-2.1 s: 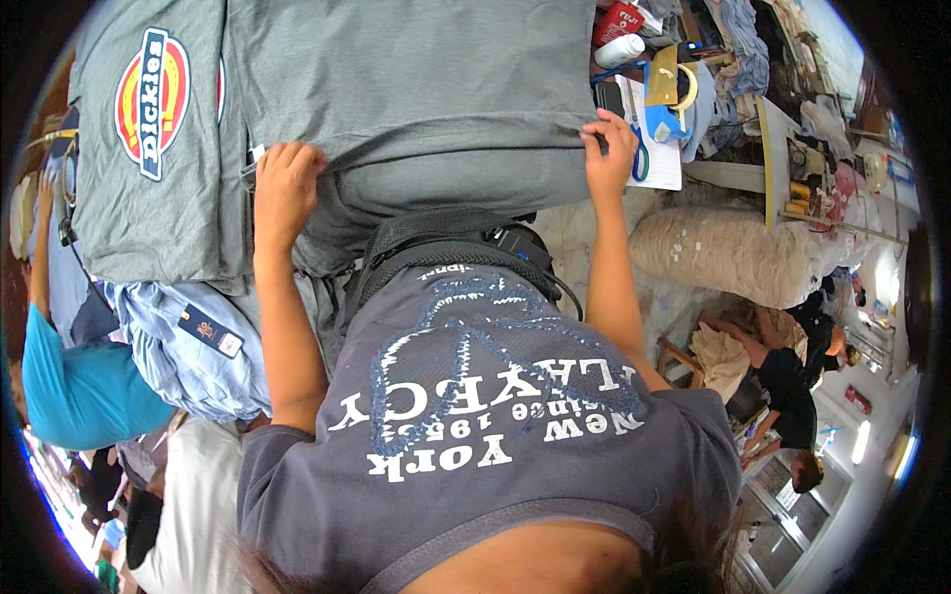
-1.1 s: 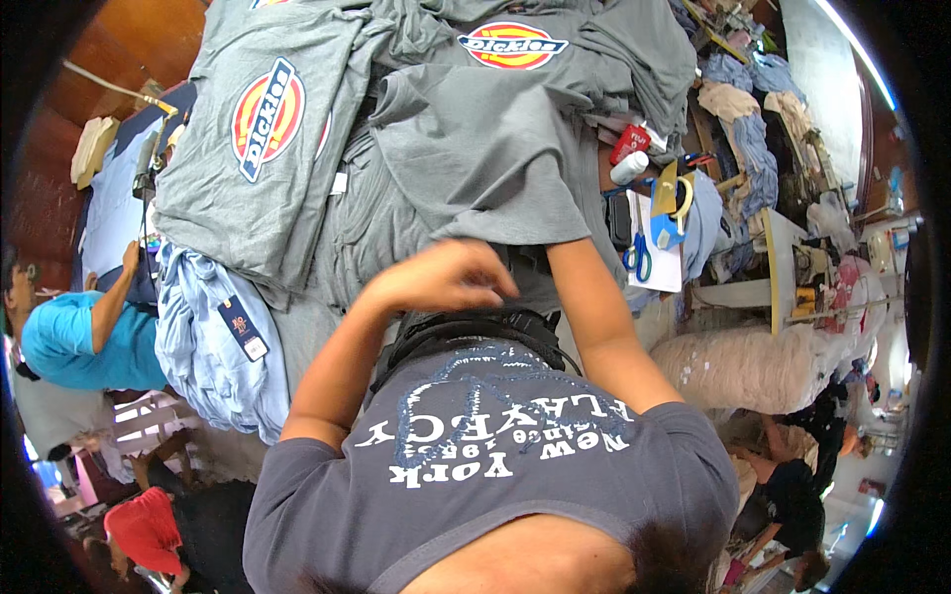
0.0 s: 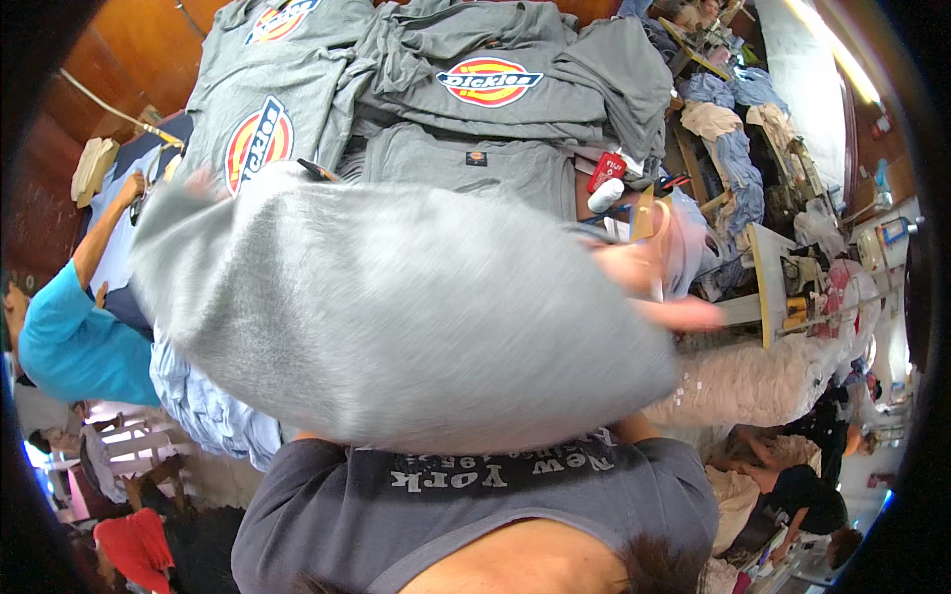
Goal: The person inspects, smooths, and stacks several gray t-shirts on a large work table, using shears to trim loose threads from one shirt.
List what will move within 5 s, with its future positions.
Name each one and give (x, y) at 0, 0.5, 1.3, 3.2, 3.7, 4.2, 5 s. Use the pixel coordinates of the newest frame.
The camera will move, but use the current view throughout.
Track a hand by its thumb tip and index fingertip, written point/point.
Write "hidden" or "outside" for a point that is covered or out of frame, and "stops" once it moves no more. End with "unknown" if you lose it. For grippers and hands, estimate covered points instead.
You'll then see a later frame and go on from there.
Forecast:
gray Dickies t-shirt: (416, 312) (459, 244) (454, 216) hidden (642, 52) (457, 222) (455, 236)
left hand: (375, 245)/(381, 215) (436, 269)/(438, 229) outside unknown
right hand: (588, 243)/(576, 203) (511, 211)/(489, 203) (654, 21)/(643, 8) unknown

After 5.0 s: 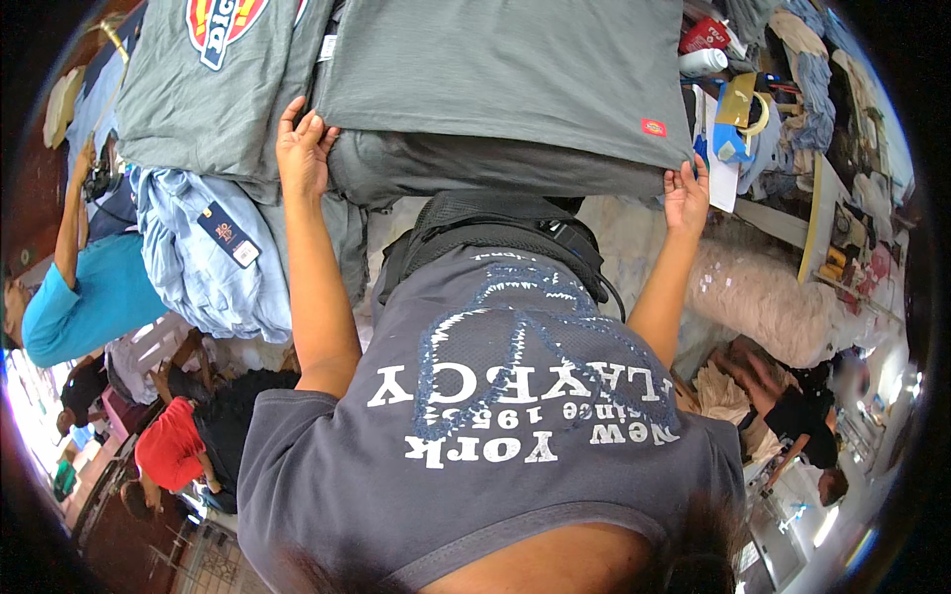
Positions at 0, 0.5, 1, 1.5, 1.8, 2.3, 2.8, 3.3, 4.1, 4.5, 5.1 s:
gray Dickies t-shirt: (505, 62) (511, 64) (524, 62) (529, 62) (527, 50) (515, 94) (509, 98) (512, 85) (509, 120) (515, 107) (520, 141)
left hand: (320, 117)/(304, 100) (313, 121)/(297, 99) (308, 118)/(293, 99) (314, 82)/(304, 77) (335, 57)/(319, 45) (351, 203)/(341, 201) (390, 234)/(378, 230) (397, 58)/(371, 54) (334, 162)/(322, 138) (475, 95)/(452, 62) (285, 79)/(324, 49)
right hand: (687, 166)/(698, 158) (675, 169)/(694, 163) (663, 175)/(686, 165) (672, 176)/(688, 159) (674, 152)/(686, 138) (618, 233)/(626, 229) (598, 257)/(604, 255) (619, 83)/(632, 67) (668, 161)/(670, 153) outside (740, 170)/(704, 146)

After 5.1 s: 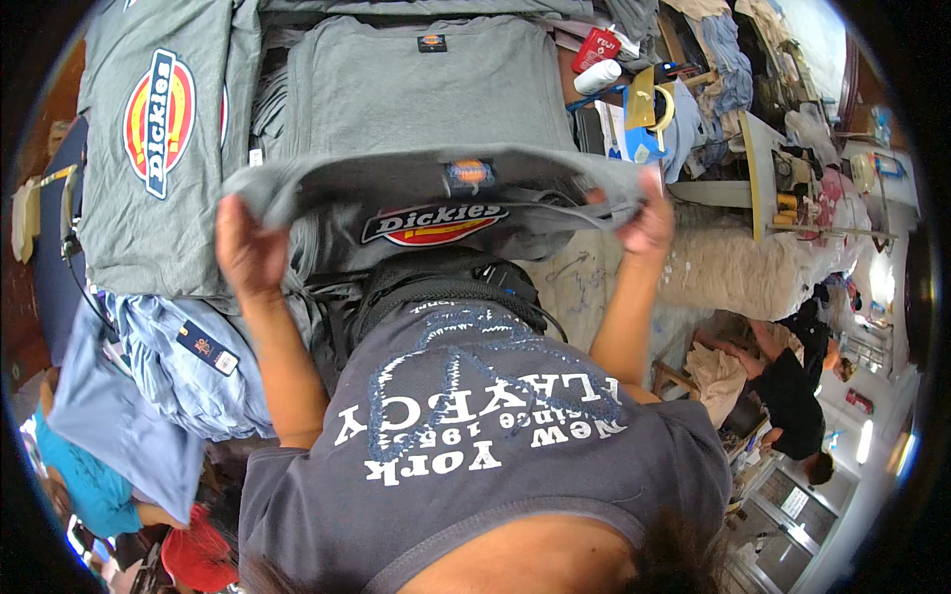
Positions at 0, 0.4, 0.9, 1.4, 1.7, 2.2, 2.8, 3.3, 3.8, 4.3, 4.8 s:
gray Dickies t-shirt: (438, 215) (449, 295) (426, 202) (432, 195) (432, 195) (434, 204) (436, 189) (436, 189) (452, 175) (427, 169) (421, 178)
left hand: (222, 207)/(248, 172) (190, 285)/(160, 242) (274, 65)/(309, 74) (280, 128)/(286, 133) (330, 286)/(321, 275) (281, 271)/(278, 286) (328, 221)/(326, 191) (449, 107)/(436, 87) (508, 72)/(501, 72) (342, 83)/(324, 64) (343, 53)/(310, 63)
right hand: (652, 175)/(614, 162) (737, 252)/(717, 220) (543, 44)/(511, 58) (582, 104)/(565, 105) (566, 252)/(560, 235) (581, 236)/(588, 225) (555, 205)/(552, 190) (520, 136)/(540, 111) (522, 80)/(541, 80) (515, 85)/(528, 70) (505, 60)/(520, 55)

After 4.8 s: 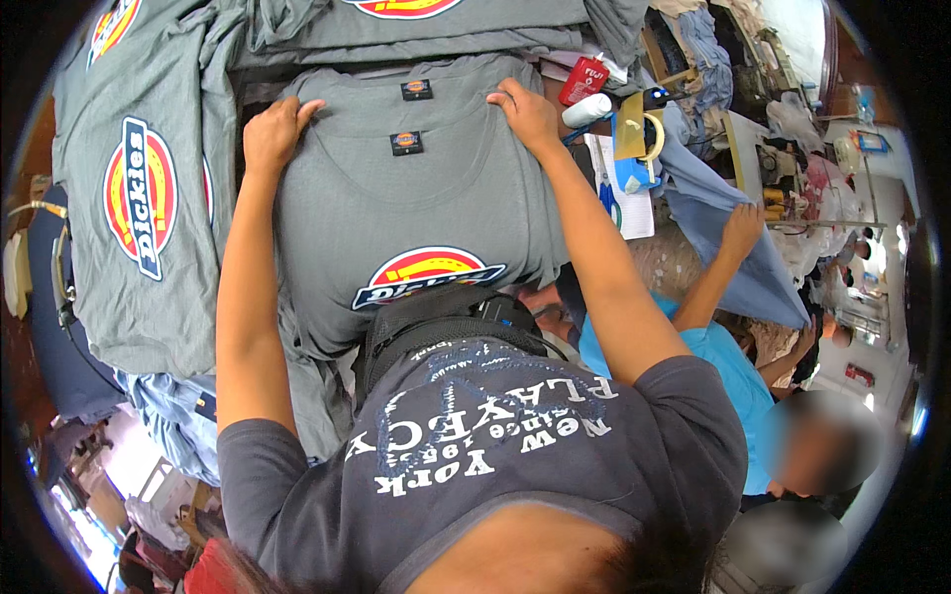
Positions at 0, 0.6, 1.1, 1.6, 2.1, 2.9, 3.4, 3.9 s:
left hand: (323, 105)/(290, 117) (306, 107)/(279, 107) (316, 333)/(300, 331) (282, 335)/(279, 345) (268, 337)/(257, 333) (332, 190)/(310, 156) (304, 120)/(289, 116) (325, 113)/(316, 101)
right hand: (490, 98)/(505, 90) (489, 88)/(511, 70) (576, 266)/(572, 250) (555, 269)/(559, 255) (577, 253)/(583, 246) (466, 190)/(473, 152) (483, 101)/(487, 77) (484, 94)/(490, 84)

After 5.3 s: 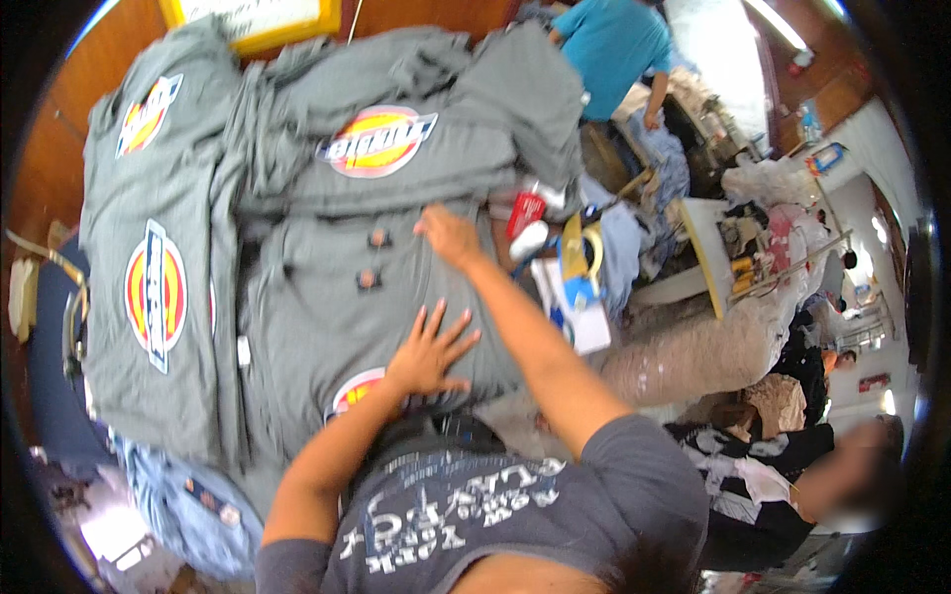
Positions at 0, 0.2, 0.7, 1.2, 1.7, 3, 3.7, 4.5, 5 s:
gray Dickies t-shirt: (371, 345) (399, 371) (380, 361) (382, 363) (365, 360) (380, 362) (402, 355) (383, 359) (387, 353)
left hand: (472, 387)/(480, 334) (426, 344)/(435, 310) (288, 252)/(265, 253) (286, 251)/(264, 255) (453, 351)/(456, 313) (284, 247)/(263, 252) (441, 227)/(426, 213) (453, 217)/(437, 212) (439, 233)/(441, 227)
right hand: (419, 228)/(429, 219) (436, 230)/(441, 212) (442, 245)/(444, 218) (429, 237)/(438, 221) (423, 232)/(436, 220) (431, 222)/(444, 215) (515, 375)/(519, 372) (522, 396)/(533, 401) (508, 393)/(521, 390)

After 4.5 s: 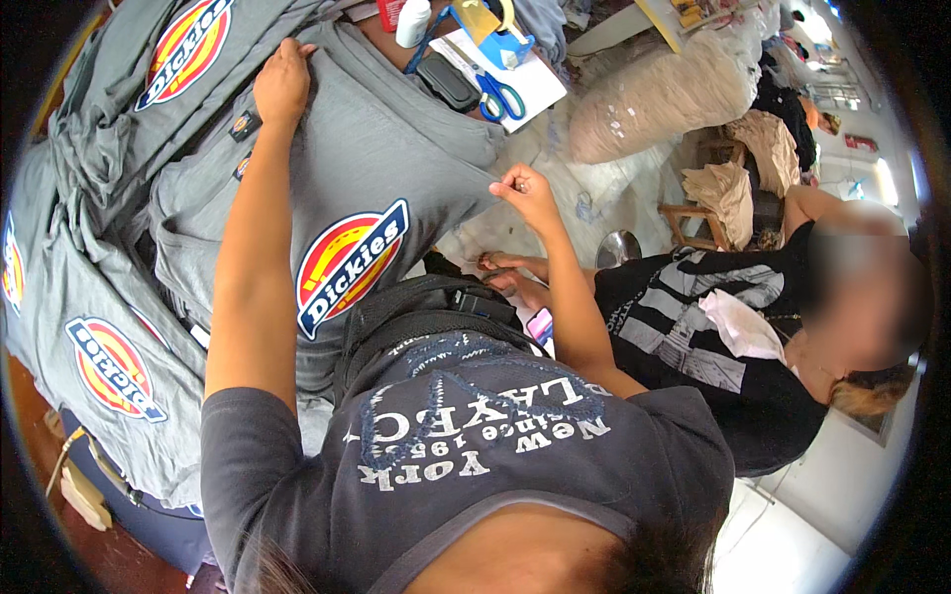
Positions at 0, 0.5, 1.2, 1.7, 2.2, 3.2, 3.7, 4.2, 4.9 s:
gray Dickies t-shirt: (327, 230) (327, 222) (328, 214) (326, 198) (322, 218) (319, 221) (320, 227) (319, 238) (364, 339)
left hand: (313, 47)/(295, 55) (304, 71)/(304, 65) (260, 118)/(271, 112) (309, 70)/(300, 51) (250, 229)/(225, 208) (168, 226)/(159, 220) (154, 228)/(150, 236) (134, 242)/(134, 241) (221, 454)/(206, 467)
right hand: (492, 187)/(507, 188) (475, 190)/(487, 181) (470, 198)/(479, 192) (473, 176)/(484, 159) (348, 169)/(339, 131) (305, 63)/(293, 47) (292, 65)/(295, 50) (298, 45)/(300, 35) (579, 60)/(566, 36)

